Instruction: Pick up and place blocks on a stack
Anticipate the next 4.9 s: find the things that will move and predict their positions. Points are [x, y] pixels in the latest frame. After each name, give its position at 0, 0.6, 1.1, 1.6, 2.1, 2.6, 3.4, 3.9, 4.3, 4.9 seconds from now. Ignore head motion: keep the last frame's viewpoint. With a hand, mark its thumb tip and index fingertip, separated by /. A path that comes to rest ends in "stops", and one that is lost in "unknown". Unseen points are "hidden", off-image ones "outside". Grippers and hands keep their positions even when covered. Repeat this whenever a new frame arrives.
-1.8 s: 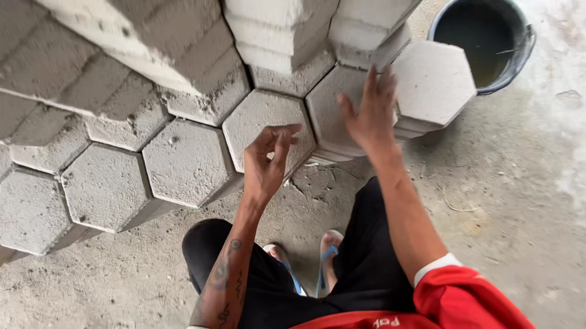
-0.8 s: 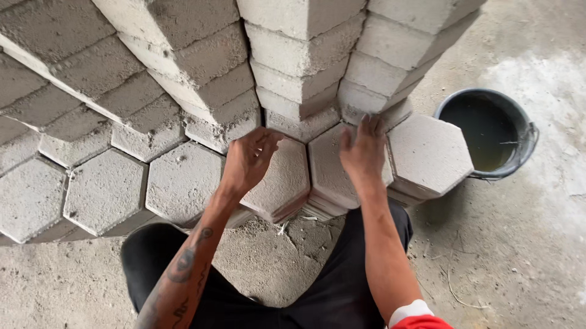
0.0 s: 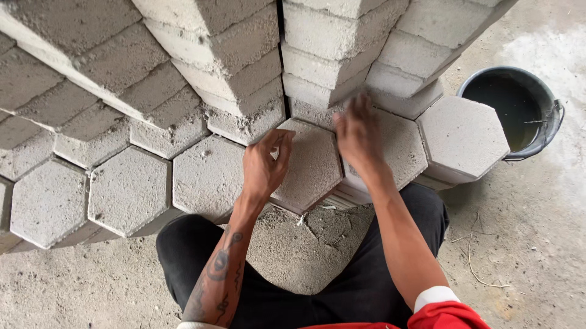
left hand: [289, 136]/[295, 137] [279, 134]/[286, 133] [259, 134]/[261, 132] [232, 153]/[235, 149] [219, 147]/[224, 144] [216, 159]/[221, 157] [165, 180]/[171, 166] [155, 168]/[168, 159] [173, 161]/[185, 153] [130, 141]/[141, 134]
right hand: [335, 113]/[351, 97] [305, 141]/[325, 119] [291, 158]/[304, 130] [264, 143]/[277, 117] [246, 147]/[233, 131] [269, 152]/[273, 132] [261, 145]/[265, 128] [273, 136]/[283, 126] [245, 146]/[280, 128] [157, 154]/[194, 134]

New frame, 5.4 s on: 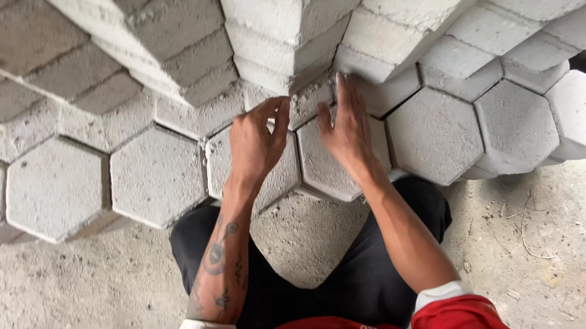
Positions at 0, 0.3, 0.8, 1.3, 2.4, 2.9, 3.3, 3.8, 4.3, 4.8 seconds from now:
left hand: [286, 101]/[292, 99] [273, 114]/[282, 109] [272, 121]/[281, 117] [268, 120]/[277, 116] [276, 125]/[282, 127] [276, 129]/[278, 123] [264, 128]/[273, 119] [219, 143]/[230, 134] [215, 125]/[223, 117] [204, 130]/[218, 128]
right hand: [321, 105]/[338, 72] [339, 109]/[330, 69] [336, 108]/[321, 84] [305, 129]/[298, 113] [332, 119]/[350, 87] [324, 101]/[331, 70] [325, 117]/[316, 79] [272, 142]/[265, 118] [262, 171]/[256, 140] [274, 170]/[289, 128]

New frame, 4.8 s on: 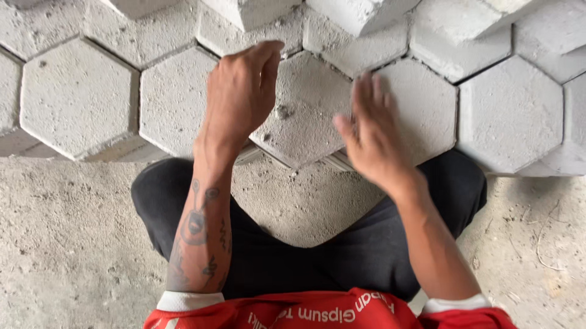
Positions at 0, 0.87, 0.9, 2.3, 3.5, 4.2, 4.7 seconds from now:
left hand: [271, 52]/[284, 54] [256, 60]/[264, 59] [257, 61]/[265, 62] [221, 69]/[237, 43] [232, 34]/[246, 25] [165, 60]/[178, 51] [159, 38]/[169, 25]
right hand: [341, 117]/[361, 74] [289, 133]/[274, 110] [288, 134]/[275, 108] [298, 101]/[326, 66] [281, 85]/[330, 60] [247, 43]/[262, 0] [270, 38]/outside

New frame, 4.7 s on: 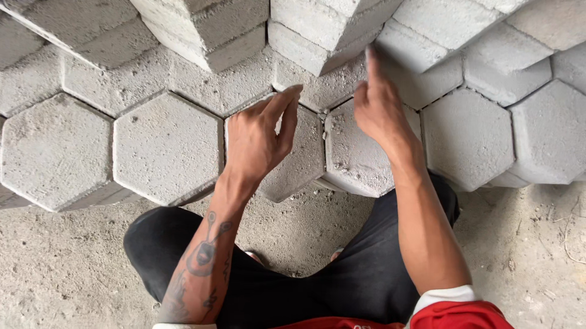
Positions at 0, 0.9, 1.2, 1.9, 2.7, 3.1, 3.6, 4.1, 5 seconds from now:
left hand: [294, 101]/[302, 89] [292, 104]/[302, 95] [291, 103]/[299, 96] [288, 104]/[294, 93] [299, 114]/[301, 107] [303, 114]/[305, 109] [258, 102]/[268, 96] [217, 92]/[231, 82] [197, 87]/[209, 80]
right hand: [361, 85]/[370, 47] [354, 118]/[354, 85] [353, 130]/[336, 102] [341, 129]/[326, 111] [340, 150]/[324, 137] [365, 150]/[357, 124] [310, 153]/[317, 113] [261, 121]/[284, 89] [250, 94]/[234, 60]

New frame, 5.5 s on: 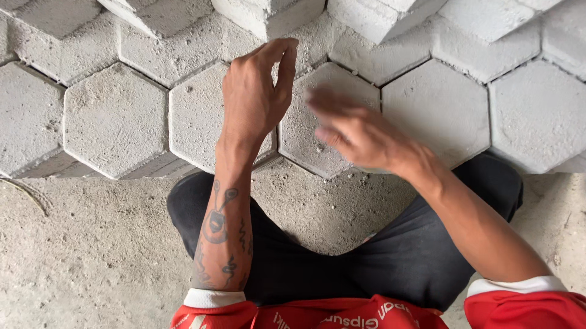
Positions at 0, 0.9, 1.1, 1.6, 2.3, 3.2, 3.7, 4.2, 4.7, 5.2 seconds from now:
left hand: [291, 52]/[297, 55] [300, 63]/[310, 69] [303, 62]/[309, 68] [319, 68]/[319, 72] [319, 65]/[323, 59] [385, 65]/[347, 33] [327, 87]/[287, 54] [333, 115]/[281, 81] [257, 103]/[209, 55] [200, 101]/[165, 66]
right hand: [319, 132]/[305, 100] [335, 156]/[327, 117] [343, 179]/[323, 155] [367, 142]/[375, 126] [347, 149]/[355, 107] [398, 78]/[381, 74] [385, 91]/[370, 85] [350, 128]/[348, 99] [321, 109]/[337, 86] [285, 109]/[314, 86]

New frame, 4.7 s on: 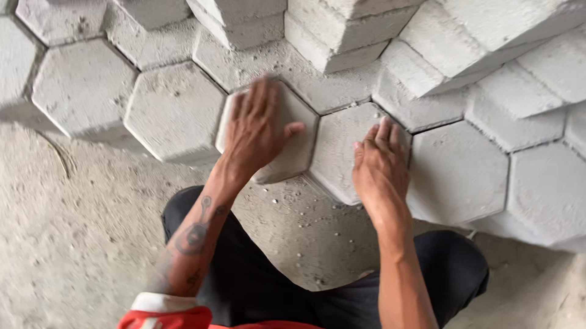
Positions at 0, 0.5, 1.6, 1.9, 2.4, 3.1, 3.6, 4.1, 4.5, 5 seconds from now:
left hand: [306, 127]/[276, 81] [258, 115]/[237, 81] [297, 137]/[302, 104] [279, 95]/[269, 55] [261, 105]/[233, 63] [170, 96]/[181, 75] [213, 100]/[222, 71] [200, 95]/[196, 52] [188, 83]/[196, 61] [181, 76]/[197, 69]
right hand: [357, 145]/[375, 128] [329, 138]/[356, 124] [310, 95]/[315, 83] [314, 92]/[312, 84] [265, 76]/[261, 67] [215, 104]/[241, 84] [224, 88]/[230, 77] [218, 104]/[240, 82] [233, 79]/[252, 61] [195, 81]/[213, 67]

